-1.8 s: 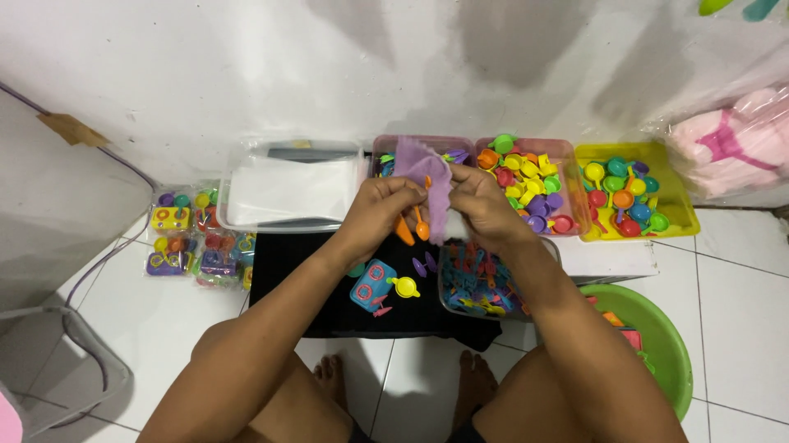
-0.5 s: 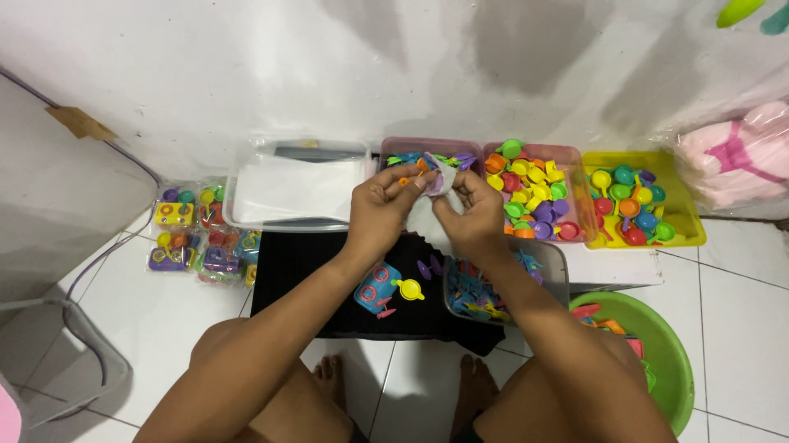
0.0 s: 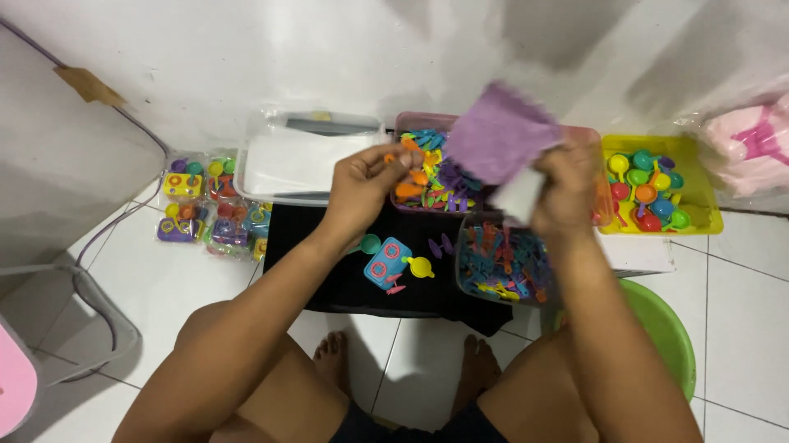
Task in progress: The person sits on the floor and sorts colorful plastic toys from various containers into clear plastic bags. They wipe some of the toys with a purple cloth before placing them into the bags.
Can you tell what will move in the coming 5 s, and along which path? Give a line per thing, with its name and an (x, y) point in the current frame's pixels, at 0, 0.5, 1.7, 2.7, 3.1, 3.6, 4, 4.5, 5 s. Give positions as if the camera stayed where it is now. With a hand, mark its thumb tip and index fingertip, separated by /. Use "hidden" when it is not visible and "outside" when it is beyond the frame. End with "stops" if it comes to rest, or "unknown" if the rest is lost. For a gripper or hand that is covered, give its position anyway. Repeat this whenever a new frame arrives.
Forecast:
purple and white cloth: (505, 145) (403, 282) (300, 234) stops
orange toy utensil set: (409, 172) (396, 211) (432, 237) stops
blue toy stove: (388, 263) (388, 263) (374, 270) (380, 233) (440, 165) (454, 183) (464, 160) (488, 112) (494, 134)
clear plastic bag: hidden hidden hidden (340, 147) (380, 146) (420, 152) (431, 175) (452, 196) (455, 191)
left hand: (410, 162)/(411, 152) (398, 196)/(406, 184) (338, 192)/(348, 175) (336, 145)/(337, 140) (374, 147)/(388, 123) (438, 175)/(408, 110) (423, 145)/(418, 138) (449, 165)/(445, 154) (453, 190)/(446, 170)
right hand: (533, 161)/(542, 147) (439, 257)/(427, 241) (384, 278)/(367, 260) (388, 239)/(379, 230) (433, 174)/(427, 162) (456, 159)/(454, 177) (475, 153)/(464, 143) (465, 167)/(481, 101) (487, 143)/(482, 129)

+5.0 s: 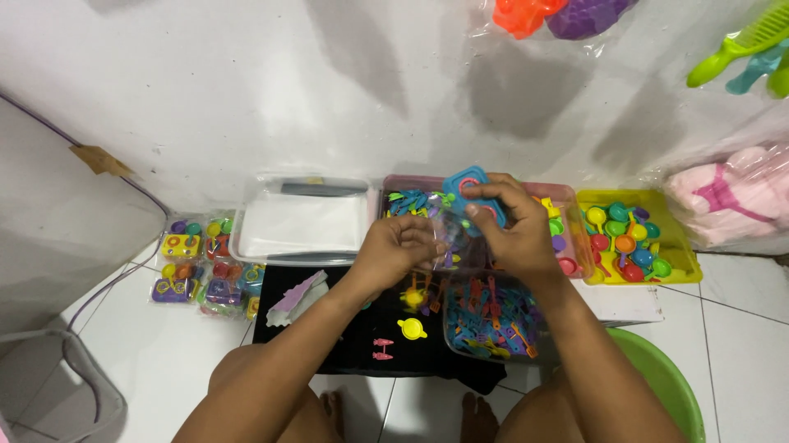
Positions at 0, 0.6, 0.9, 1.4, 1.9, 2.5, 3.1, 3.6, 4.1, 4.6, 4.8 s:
blue toy stove: (475, 199) (472, 201) (465, 219) (469, 228) (472, 228) (470, 238) (467, 222) stops
clear plastic bag: (443, 251) (440, 256) (434, 260) (427, 264) (425, 266) (423, 269) (425, 268) (421, 269) (422, 270) (430, 266) (435, 269)
left hand: (440, 250)/(434, 230) (444, 253)/(439, 231) (443, 253)/(438, 234) (440, 249)/(437, 236) (442, 249)/(445, 238) (443, 247)/(445, 236) (436, 231)/(441, 227) (424, 217)/(435, 220) (432, 222)/(437, 214) (433, 225)/(436, 216) (435, 230)/(437, 228)
right hand: (468, 209)/(463, 197) (480, 207)/(488, 161) (469, 221)/(471, 177) (476, 229)/(478, 189) (476, 229)/(477, 190) (474, 235)/(463, 203) (462, 235)/(468, 227) (467, 224)/(470, 192) (464, 218)/(469, 192) (481, 208)/(478, 192) (484, 212)/(480, 195)

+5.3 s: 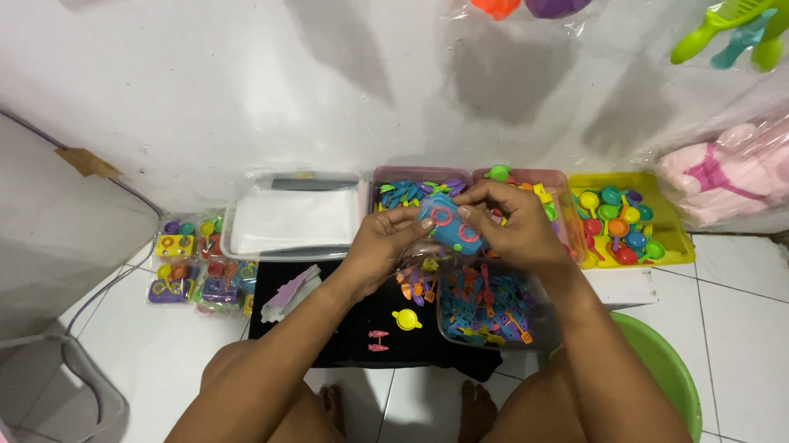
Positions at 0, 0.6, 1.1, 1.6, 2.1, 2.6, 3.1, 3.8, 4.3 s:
blue toy stove: (451, 224) (444, 233) (432, 217) (431, 232) (419, 236) (419, 243) (412, 226) (396, 252) (397, 305)
clear plastic bag: (427, 262) (422, 268) (422, 268) (429, 249) (414, 245) (414, 241) (410, 218) (408, 231) (403, 248)
left hand: (430, 222)/(432, 216) (427, 217)/(432, 208) (402, 199)/(407, 182) (408, 208)/(414, 209) (408, 223)/(401, 176) (406, 217)/(406, 207) (400, 208)/(395, 198) (355, 184)/(411, 187) (393, 241)/(394, 225)
right hand: (463, 210)/(459, 205) (447, 220)/(450, 217) (447, 224)/(452, 198) (453, 222)/(449, 220) (436, 225)/(435, 225) (444, 217)/(438, 212) (422, 212)/(426, 203) (409, 245)/(408, 231) (436, 201)/(430, 197)

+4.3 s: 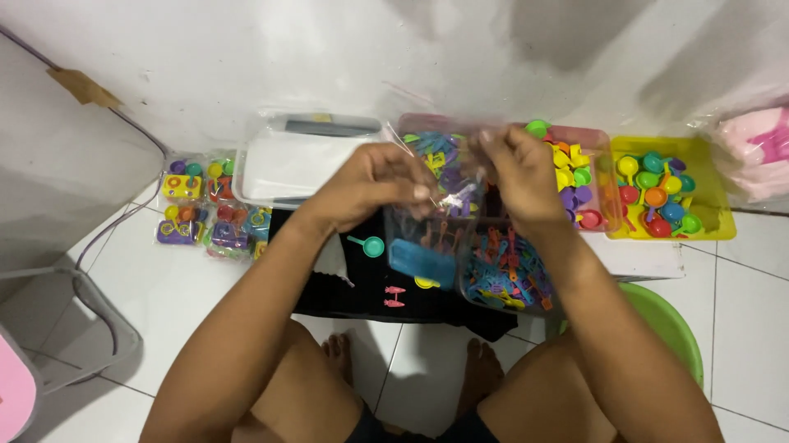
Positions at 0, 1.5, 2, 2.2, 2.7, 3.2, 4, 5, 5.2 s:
blue toy stove: (423, 262) (407, 209) (409, 212) (413, 214) (415, 217) (420, 222) (423, 215) (427, 219) (431, 218)
clear plastic bag: (434, 203) (441, 158) (438, 165) (443, 166) (443, 168) (438, 156) (444, 156) (459, 169) (459, 156)
pink toy piece pair: (394, 297) (464, 93) (451, 117) (460, 116) (505, 92) (436, 145) (413, 166) (471, 154) (466, 152)
left hand: (425, 194)/(426, 177) (424, 169)/(427, 158) (429, 171)/(434, 161) (432, 171)/(438, 160) (436, 172)/(439, 163) (427, 163)/(434, 161) (422, 174)/(433, 166) (437, 177)/(450, 166) (434, 170)/(449, 157)
right hand: (474, 154)/(467, 149) (464, 89)/(484, 79) (454, 113)/(465, 102) (459, 106)/(466, 94) (518, 85)/(522, 73) (458, 151)/(457, 140) (426, 170)/(414, 166) (500, 113)/(520, 67) (486, 141)/(501, 94)

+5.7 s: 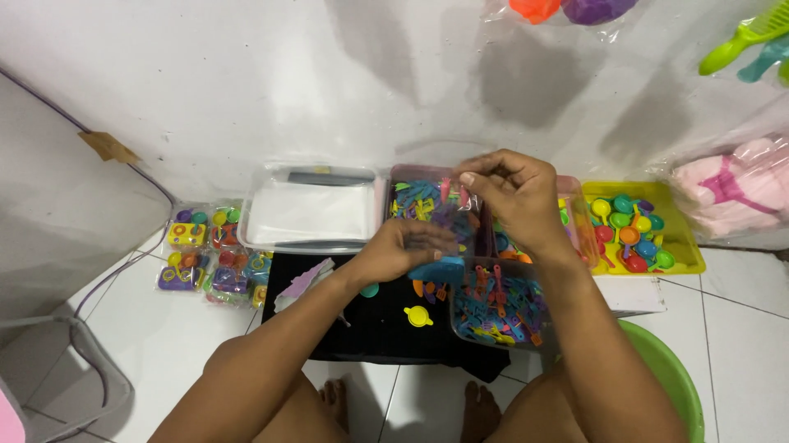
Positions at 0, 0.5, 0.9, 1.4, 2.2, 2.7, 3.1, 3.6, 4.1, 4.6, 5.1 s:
blue toy stove: (435, 268) (436, 271) (436, 265) (439, 257) (434, 225) (426, 221) (424, 219) (423, 213) (417, 207) (423, 229) (386, 254)
clear plastic bag: (444, 203) (441, 203) (441, 196) (414, 185) (384, 171) (380, 166) (388, 157) (403, 148) (416, 138) (429, 176) (385, 196)
pink toy piece pair: (454, 193) (454, 198) (447, 205) (432, 214) (424, 202) (417, 202) (418, 206) (420, 203) (429, 205) (421, 229) (388, 256)
left hand: (439, 256)/(452, 234) (442, 252)/(454, 233) (442, 253)/(453, 229) (441, 237)/(441, 216) (429, 197)/(426, 190) (418, 187)/(414, 186) (422, 190)/(415, 182) (418, 190)/(414, 191) (425, 201)/(421, 185) (409, 203)/(417, 198) (377, 192)/(395, 181)
right hand: (460, 179)/(464, 168) (473, 174)/(475, 171) (468, 183)/(468, 180) (451, 244)/(447, 207) (451, 219)/(453, 197) (446, 210)/(445, 193) (445, 210)/(443, 192) (437, 205)/(438, 189) (438, 203)/(441, 189) (434, 201)/(438, 192) (412, 267)/(427, 252)

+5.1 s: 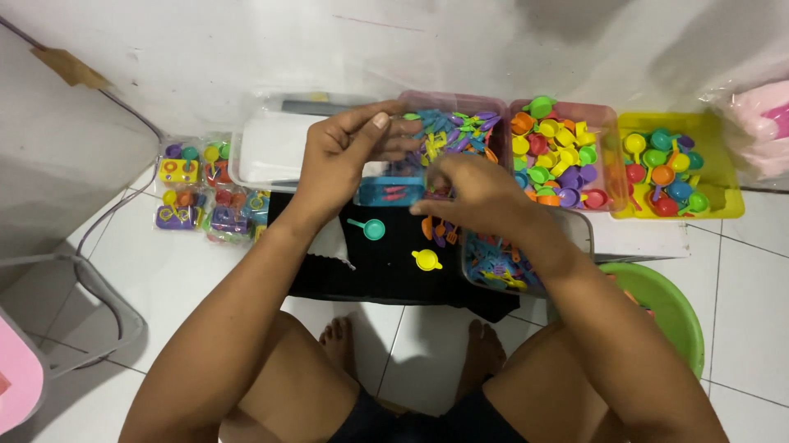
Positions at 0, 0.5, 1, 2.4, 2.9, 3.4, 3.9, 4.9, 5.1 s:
blue toy stove: (392, 191) (387, 181) (385, 182) (406, 181) (397, 234) (411, 218) stops
clear plastic bag: (391, 122) (376, 129) (394, 143) (435, 149) (431, 193) (449, 187) (446, 184) (458, 176) (450, 181)
pink toy piece pair: (394, 193) (390, 182) (388, 185) hidden (399, 236) hidden hidden hidden hidden
purple toy piece pair: (444, 236) (432, 219) (422, 204) (489, 145) (485, 139) (478, 145) (465, 151) (493, 116) (468, 137)
left hand: (382, 116)/(403, 103) (368, 110)/(393, 94) (373, 127)/(389, 81) (406, 133)/(421, 117) (432, 166)/(445, 158) (440, 171)/(444, 163) stops
right hand: (421, 206)/(438, 190) (436, 236)/(432, 238) (441, 216)/(439, 210) (502, 140)/(502, 135) (493, 126)/(484, 109) (481, 142)/(475, 119) (469, 152)/(461, 132) (495, 117)/(488, 98) (471, 132)/(468, 110)

